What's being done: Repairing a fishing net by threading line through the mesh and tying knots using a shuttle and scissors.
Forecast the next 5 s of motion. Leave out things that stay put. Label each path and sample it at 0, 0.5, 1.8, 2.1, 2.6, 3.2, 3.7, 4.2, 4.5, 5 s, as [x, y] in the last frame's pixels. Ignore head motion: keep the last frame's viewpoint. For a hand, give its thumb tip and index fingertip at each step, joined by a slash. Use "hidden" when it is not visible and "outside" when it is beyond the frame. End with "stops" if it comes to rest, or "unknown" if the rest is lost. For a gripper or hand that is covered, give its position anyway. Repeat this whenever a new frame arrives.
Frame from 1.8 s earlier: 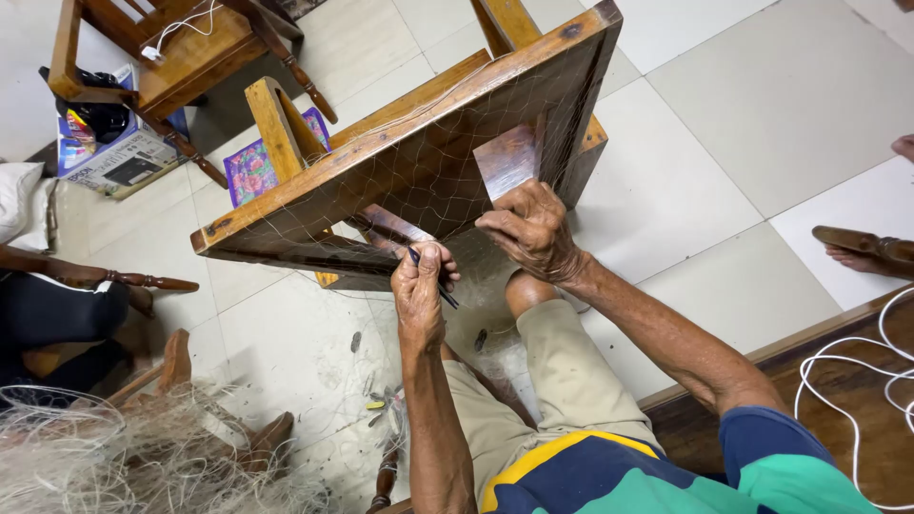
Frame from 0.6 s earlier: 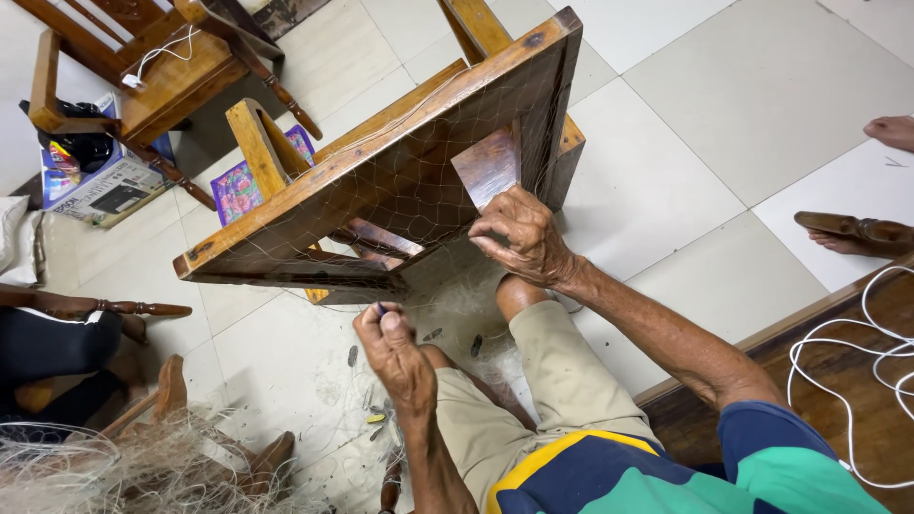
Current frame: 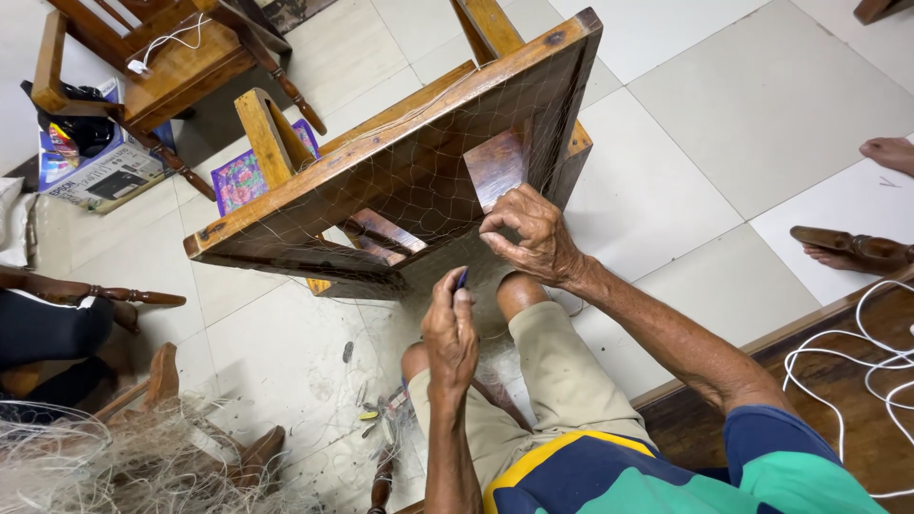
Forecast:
blue netting shuttle: [461, 281] [476, 255] [466, 249] [469, 248] [469, 247] [472, 247] [478, 249] [482, 247] [483, 246] [487, 240]
left hand: [459, 289]/[460, 267] [476, 263]/[482, 256] [466, 258]/[470, 249] [472, 256]/[474, 247] [470, 255]/[472, 245] [470, 255]/[473, 246] [476, 256]/[478, 247] [483, 252]/[484, 242] stops
right hand: [480, 232]/[481, 233] [477, 232]/[481, 235] [464, 226]/[465, 230] [468, 223]/[470, 230] [475, 214]/[473, 234] [491, 220]/[477, 227] [488, 233]/[488, 237] [486, 240]/[489, 246] stops

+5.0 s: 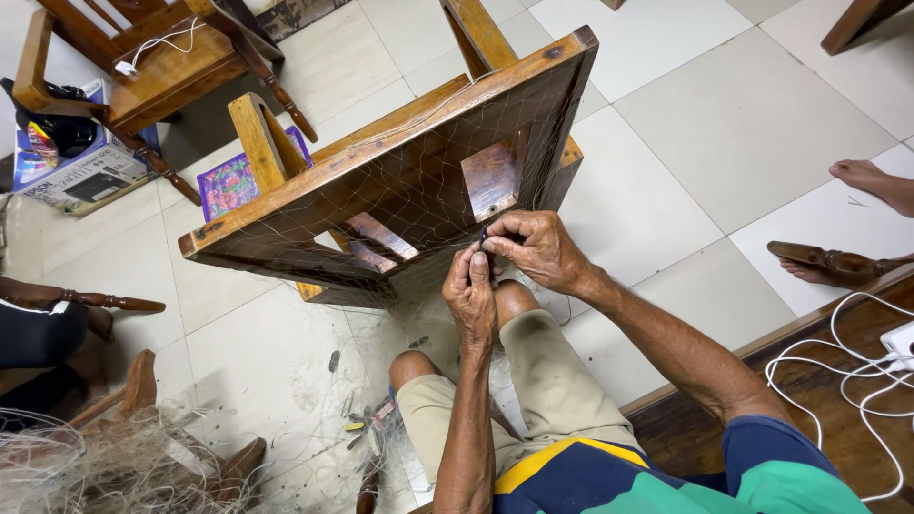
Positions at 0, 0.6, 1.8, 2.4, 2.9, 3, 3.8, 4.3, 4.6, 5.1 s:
blue netting shuttle: [483, 243] [481, 233] [468, 227] [442, 253] [450, 278] [458, 289] [530, 348] [547, 373] [544, 370] [492, 344]
left hand: [478, 254]/[482, 243] [480, 254]/[481, 245] [453, 207]/[455, 199] [384, 263]/[396, 252] [399, 285]/[413, 274] [404, 292]/[420, 281] [499, 315]/[513, 329] [530, 342]/[544, 354] [529, 339]/[543, 351] [485, 319]/[496, 318]

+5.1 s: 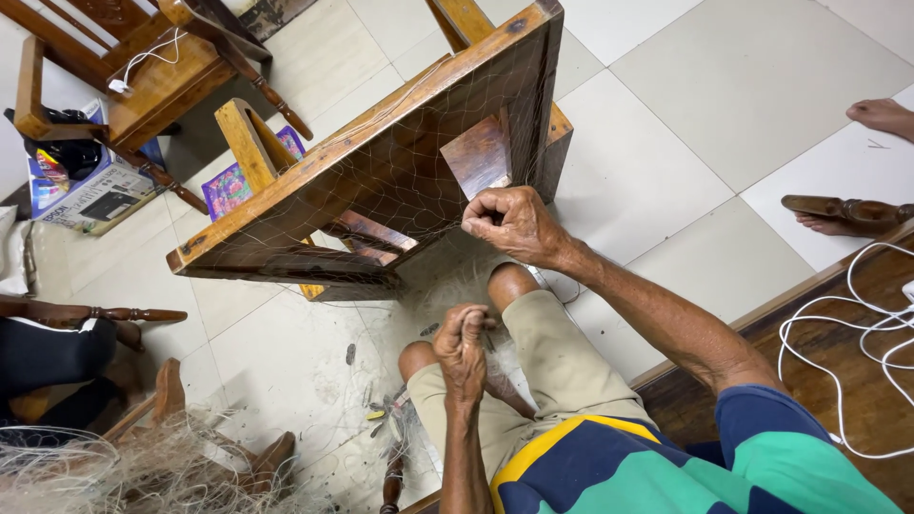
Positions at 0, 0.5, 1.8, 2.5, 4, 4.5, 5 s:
blue netting shuttle: [486, 336] hidden [445, 246] [454, 251] [490, 247] [502, 259] [553, 274]
left hand: [475, 312]/[487, 309] [441, 291]/[446, 267] [444, 250]/[444, 240] [452, 259]/[451, 247] [473, 261]/[464, 253] [444, 252]/[442, 229] [446, 253]/[454, 249]
right hand: [462, 221]/[464, 222] [466, 223]/[468, 229] [463, 232]/[467, 235] [460, 235]/[461, 238] [484, 247]/[484, 234] [487, 260]/[485, 252] [577, 282]/[567, 271]

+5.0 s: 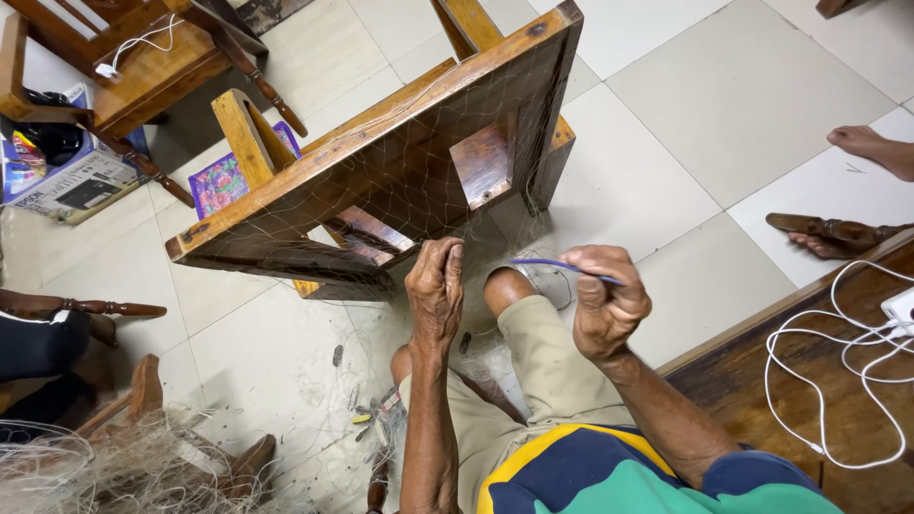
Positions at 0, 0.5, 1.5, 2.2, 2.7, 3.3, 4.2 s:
blue netting shuttle: [566, 267] [546, 282] [559, 253] [559, 221] [527, 200] [531, 214] [553, 299]
left hand: [454, 245]/[462, 242] [450, 249]/[456, 246] [441, 254]/[445, 252] [433, 265]/[437, 262] [419, 269]/[426, 268] [424, 265]/[428, 267] [452, 296]/[447, 273]
right hand: [590, 275]/[579, 265] [547, 265]/[529, 263] [531, 253]/[530, 257] [534, 220]/[535, 224] [511, 196]/[514, 203] [517, 202]/[536, 221] [553, 301]/[538, 304]

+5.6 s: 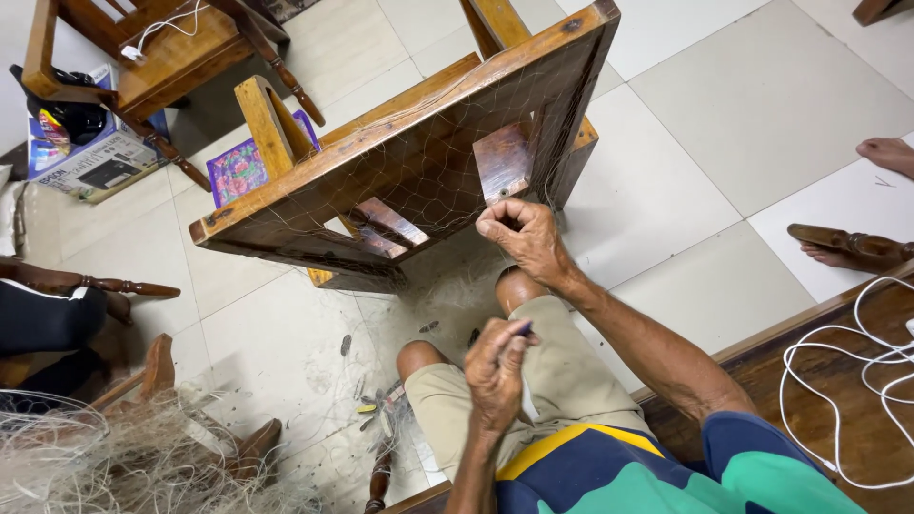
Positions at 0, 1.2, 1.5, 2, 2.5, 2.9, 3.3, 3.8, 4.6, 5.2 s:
blue netting shuttle: [524, 357] [456, 235] [457, 238] [464, 241] [480, 248] [495, 246] [512, 248] [568, 243] [499, 230] [511, 246]
left hand: [522, 339]/[528, 320] [447, 242]/[443, 243] [440, 242]/[441, 246] [445, 243]/[449, 248] [463, 248]/[466, 246] [468, 263]/[473, 249] [488, 264]/[488, 255] [461, 250]/[466, 230] [460, 249]/[462, 240] [464, 249]/[468, 244]
right hand: [479, 222]/[481, 225] [488, 244]/[490, 246] [488, 245]/[489, 247] [488, 245]/[489, 247] [496, 242]/[496, 244] [485, 255]/[486, 254] [505, 247]/[495, 241] [611, 251]/[575, 232] [498, 233]/[486, 221] [500, 248]/[503, 252]

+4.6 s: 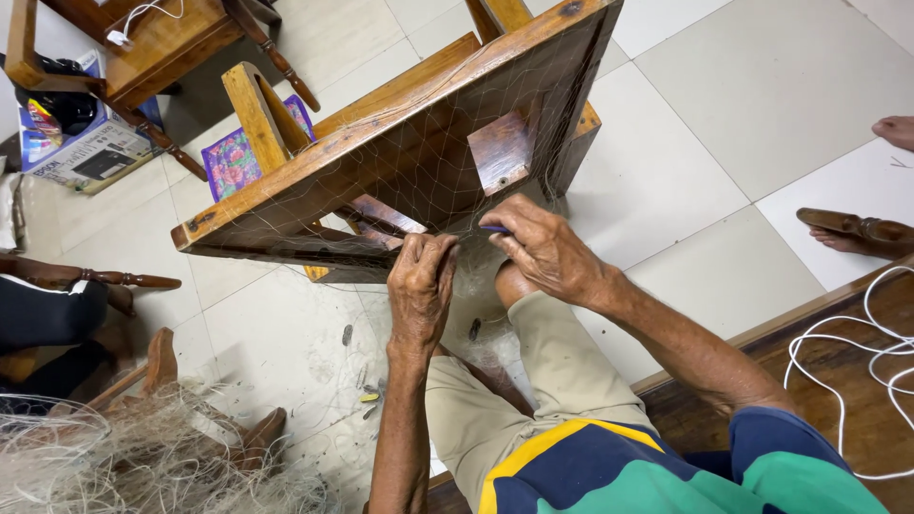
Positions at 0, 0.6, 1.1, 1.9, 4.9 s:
blue netting shuttle: [494, 228] [507, 244] [529, 260] [533, 249] [553, 259]
left hand: [454, 248]/[456, 239] [458, 249]/[462, 244] [468, 254]/[470, 252] [462, 256]/[457, 236] [422, 507]/[412, 475]
right hand: [493, 231]/[481, 219] [496, 247]/[500, 251] [510, 253]/[519, 264] [513, 249]/[511, 238] [522, 259]/[519, 253]

